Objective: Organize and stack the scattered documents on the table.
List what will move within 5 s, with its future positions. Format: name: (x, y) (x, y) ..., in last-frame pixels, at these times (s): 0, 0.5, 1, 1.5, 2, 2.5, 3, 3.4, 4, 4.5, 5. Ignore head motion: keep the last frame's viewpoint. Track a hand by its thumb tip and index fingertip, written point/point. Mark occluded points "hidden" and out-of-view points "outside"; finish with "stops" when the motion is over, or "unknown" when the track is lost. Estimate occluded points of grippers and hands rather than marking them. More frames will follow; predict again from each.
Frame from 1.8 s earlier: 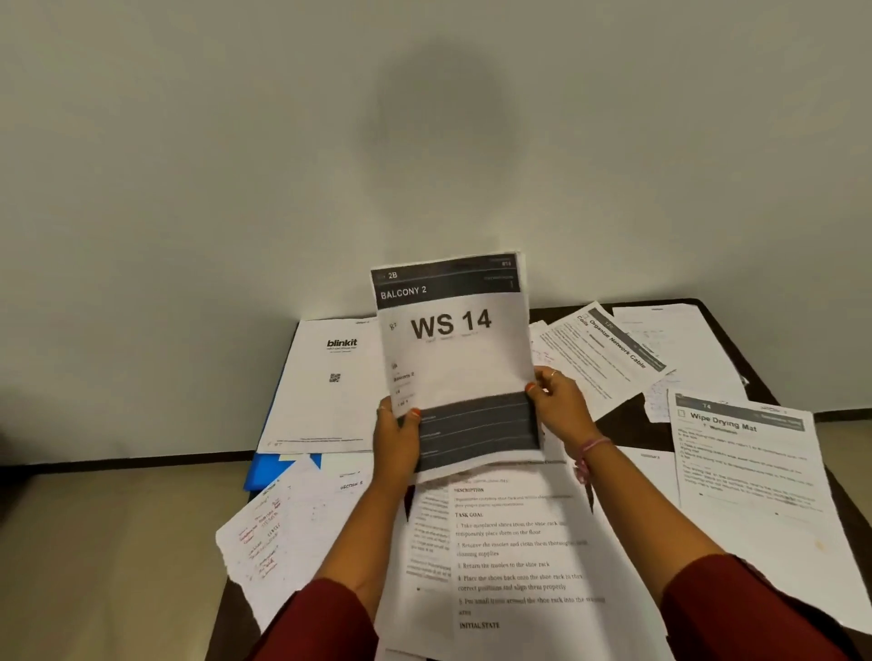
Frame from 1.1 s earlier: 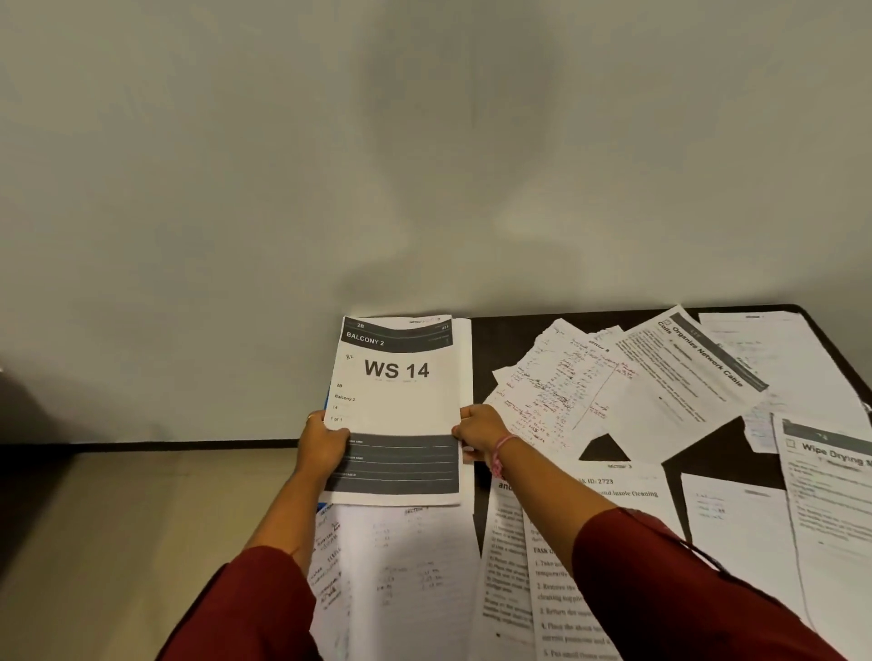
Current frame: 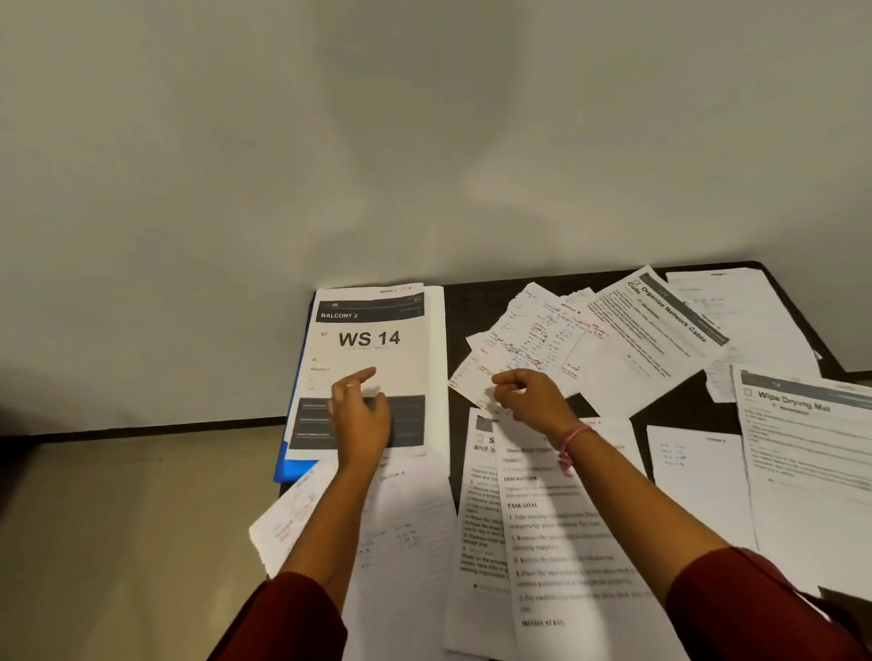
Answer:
Task ID 2723 printed sheet: (579, 538) (579, 538) (554, 538) (627, 505) (719, 497) (755, 508) (856, 529) (856, 529) (856, 529) (856, 529) hidden
Shoe Rack Organization printed sheet: (480, 532) (480, 532) (498, 492) (564, 531) (601, 508) (645, 516) (733, 528) (737, 522) (739, 523) (763, 529) (763, 529)
Wipe Drying Mat printed sheet: (815, 477) (815, 477) (815, 477) (815, 477) (815, 477) (815, 477) (815, 477) (815, 477) (825, 478) outside (656, 428)
left hand: (381, 390)/(374, 367) (521, 527)/(486, 497) (485, 525)/(492, 502) (504, 489)/(521, 482) (506, 478)/(515, 465) (549, 486)/(551, 472) (622, 491)/(630, 478) (632, 504)/(633, 483) (618, 508)/(625, 480) (671, 430)/(650, 410) (629, 409)/(631, 401)
right hand: (500, 389)/(493, 380) (657, 515)/(667, 502) (632, 521)/(654, 482) (714, 488)/(700, 481) (804, 491)/(792, 493) (788, 487)/(784, 483) (867, 502)/outside (865, 513)/outside outside outside (733, 414)/(721, 410)

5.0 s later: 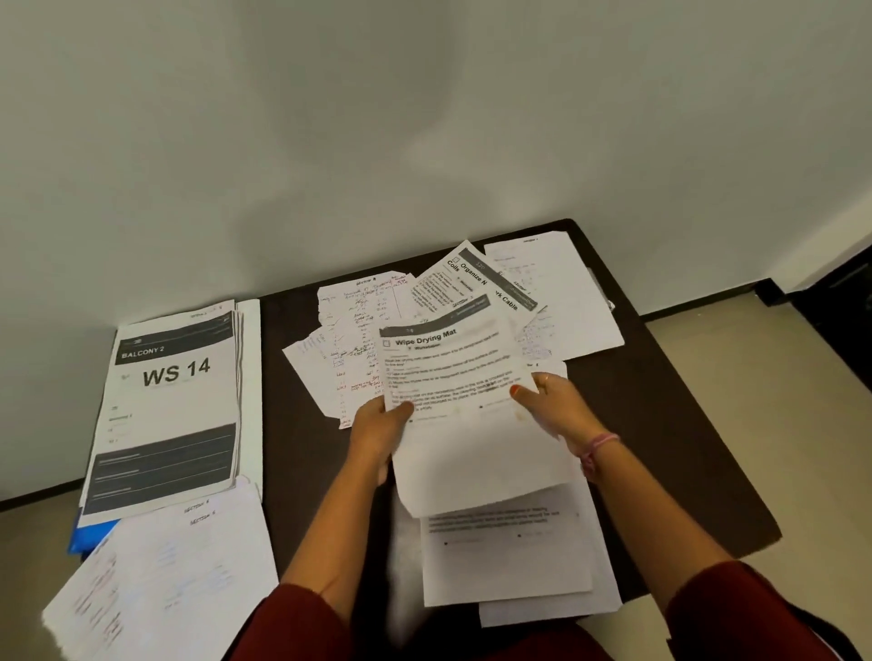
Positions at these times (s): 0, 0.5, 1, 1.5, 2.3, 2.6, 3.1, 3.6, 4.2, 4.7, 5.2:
Task ID 2723 printed sheet: hidden hidden hidden hidden hidden hidden hidden (560, 478) (562, 449) (590, 417) (599, 363)
Shoe Rack Organization printed sheet: (504, 538) (504, 538) (504, 538) (504, 538) (504, 538) (504, 538) (504, 538) (526, 489) (525, 481) (509, 475) (509, 475)
Wipe Drying Mat printed sheet: (470, 406) (435, 428) (424, 420) (405, 416) (434, 524) (433, 525) (428, 535) (429, 529) (428, 530) (409, 528) (386, 510)
Organize Network Cable printed sheet: (466, 286) (471, 303) (472, 295) (513, 232) (453, 368) (453, 373) (410, 404) (401, 405) (399, 403) (376, 394) (343, 374)
left hand: (411, 402)/(415, 393) (384, 428)/(390, 416) (374, 415)/(384, 409) (345, 418)/(347, 408) (359, 498)/(373, 494) (363, 508)/(376, 504) (368, 531)/(370, 524) (368, 526)/(369, 517) (368, 530)/(368, 519) (351, 537)/(350, 523) (330, 527)/(332, 509)
right hand: (511, 386)/(507, 382) (518, 319)/(525, 325) (517, 286)/(522, 289) (588, 202)/(585, 200) (513, 405)/(496, 412) (504, 419)/(487, 422) (535, 438)/(548, 428) (547, 444)/(578, 417) (579, 402)/(582, 389) (649, 360)/(640, 349) (694, 317)/(685, 296)

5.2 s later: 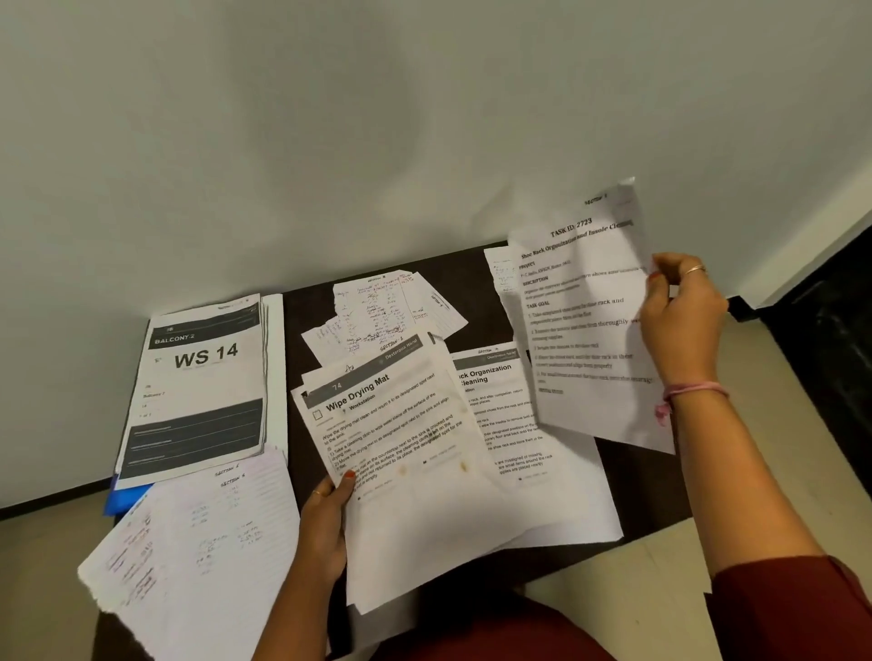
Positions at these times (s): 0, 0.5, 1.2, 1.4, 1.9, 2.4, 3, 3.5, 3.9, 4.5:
Task ID 2723 printed sheet: (589, 320) (512, 407) (476, 415) hidden hidden hidden hidden hidden hidden hidden
Shoe Rack Organization printed sheet: (511, 436) (508, 410) (504, 375) (501, 374) hidden hidden hidden hidden hidden hidden
Wipe Drying Mat printed sheet: (406, 463) (408, 461) (425, 474) (440, 479) (474, 467) (489, 441) (491, 432) (416, 347) (384, 388) (365, 392)
Organize Network Cable printed sheet: (361, 356) (378, 339) hidden hidden hidden hidden hidden hidden hidden hidden
left hand: (357, 476)/(358, 462) (352, 463)/(358, 445) (361, 470)/(367, 457) (376, 473)/(383, 466) (419, 462)/(421, 455) (439, 437)/(433, 428) (441, 434)/(438, 420) (360, 382)/(353, 368) (334, 406)/(314, 389) (318, 384)/(304, 368)
right hand: (660, 274)/(654, 260) (534, 366)/(529, 356) (491, 402)/(482, 396) (498, 412)/(482, 412) (522, 422)/(515, 424) (531, 396)/(531, 397) (525, 382)/(514, 377) (476, 319)/(473, 305) (448, 350)/(449, 329) (405, 320)/(422, 252)

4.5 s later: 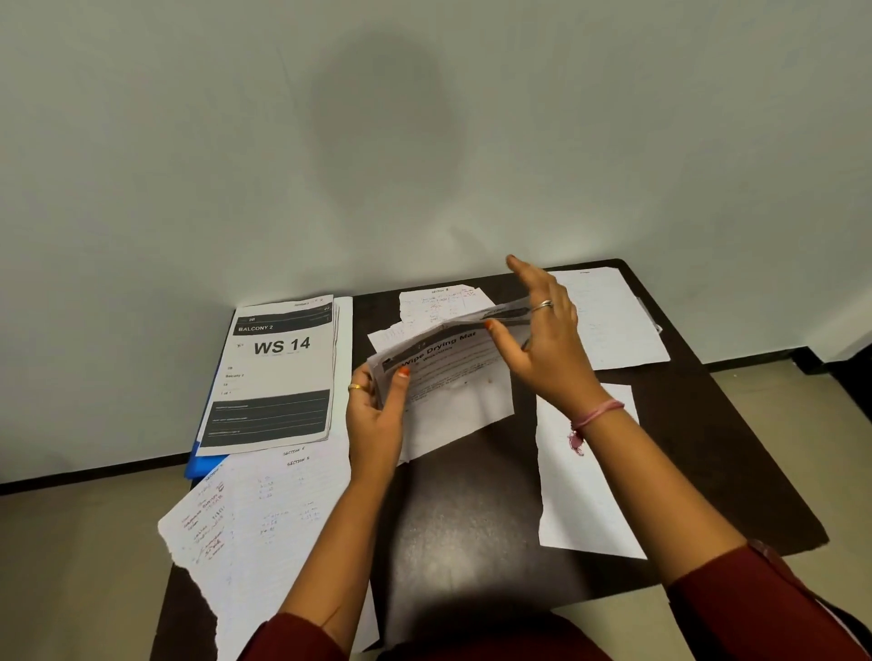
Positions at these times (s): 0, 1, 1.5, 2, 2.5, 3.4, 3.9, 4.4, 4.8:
Wipe Drying Mat printed sheet: (447, 382) (450, 390) (448, 368) (449, 368) (442, 361) (322, 381) (269, 382) stops
left hand: (404, 370)/(391, 355) (389, 366)/(383, 355) (406, 384)/(396, 375) (407, 382)/(384, 368) (405, 391)/(388, 379) (283, 412)/(283, 400) (224, 405)/(216, 395) (207, 409)/(188, 400) (242, 495)/(208, 488)
right hand: (491, 318)/(514, 257) (506, 357)/(498, 340) (505, 349)/(498, 339) (500, 363)/(505, 339) (496, 354)/(495, 341) (379, 381)/(373, 378) (320, 391)/(316, 387) (332, 397)/(344, 388) (354, 469)/(360, 449)

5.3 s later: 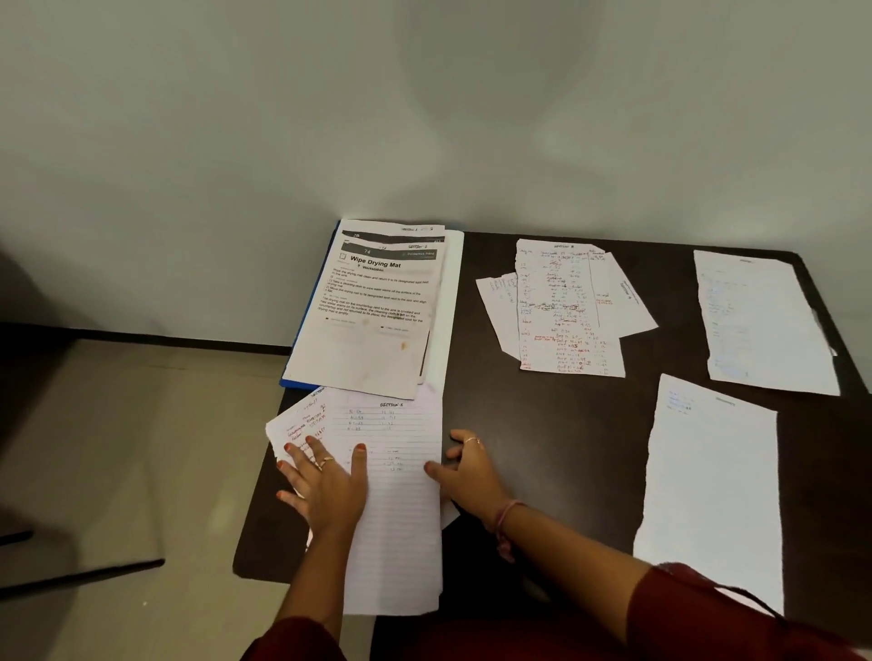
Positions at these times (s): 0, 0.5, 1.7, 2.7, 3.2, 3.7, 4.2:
lined sheet with short number columns: (381, 497) (451, 518) (582, 442) (583, 483) (582, 486) (627, 483) (626, 479)
lined sheet with numbered margin: hidden hidden hidden (502, 456) (501, 467) (550, 466) (545, 461)
lined sheet with blue notes: hidden hidden hidden hidden (473, 482) (496, 440) (485, 440)
sheet with dense red and black writing: hidden hidden (525, 365) (559, 345) stops
torn lined sheet with red notes: (300, 433) (364, 457) hidden hidden hidden hidden hidden
left hand: (358, 447)/(306, 440) (428, 467)/(369, 456) (525, 443)/(488, 413) (501, 401)/(491, 389) (483, 428)/(483, 416) (443, 430)/(444, 416) (465, 443)/(463, 417)
right hand: (426, 463)/(450, 432) (476, 478)/(476, 467) (621, 425)/(621, 415) (634, 451)/(631, 442) (621, 447)/(616, 442) (672, 444)/(665, 441) (670, 443)/(663, 431)

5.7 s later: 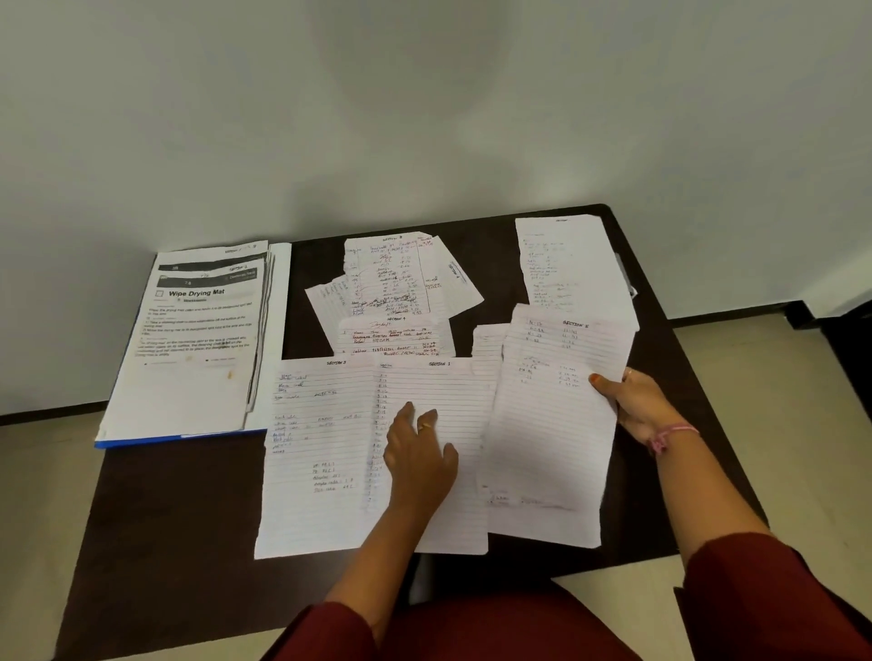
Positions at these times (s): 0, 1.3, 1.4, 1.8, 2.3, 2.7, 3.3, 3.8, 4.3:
lined sheet with short number columns: (556, 423) (597, 427) stops
lined sheet with numbered margin: (429, 454) (431, 455) (430, 454) (435, 458) (347, 457) (359, 472) (502, 403) (485, 420) (437, 454)
lined sheet with faint blue list: hidden hidden hidden hidden hidden (165, 532) (234, 533) (266, 527) (266, 527)
torn lined sheet with red notes: (493, 348) (508, 389) stops
left hand: (447, 442)/(430, 407) (402, 439)/(357, 424) (401, 443)/(356, 426) (393, 446)/(380, 438) (300, 463)/(305, 468) (307, 477)/(306, 469) (298, 476)/(287, 462) (319, 480)/(307, 457) (327, 470)/(322, 457)
right hand: (590, 378)/(586, 365) (572, 404)/(566, 386) (532, 419)/(524, 402) (455, 468)/(472, 421) (449, 448)/(451, 430) (385, 455)/(395, 444) (539, 424)/(531, 406) (520, 433)/(516, 419) (478, 440)/(466, 417)

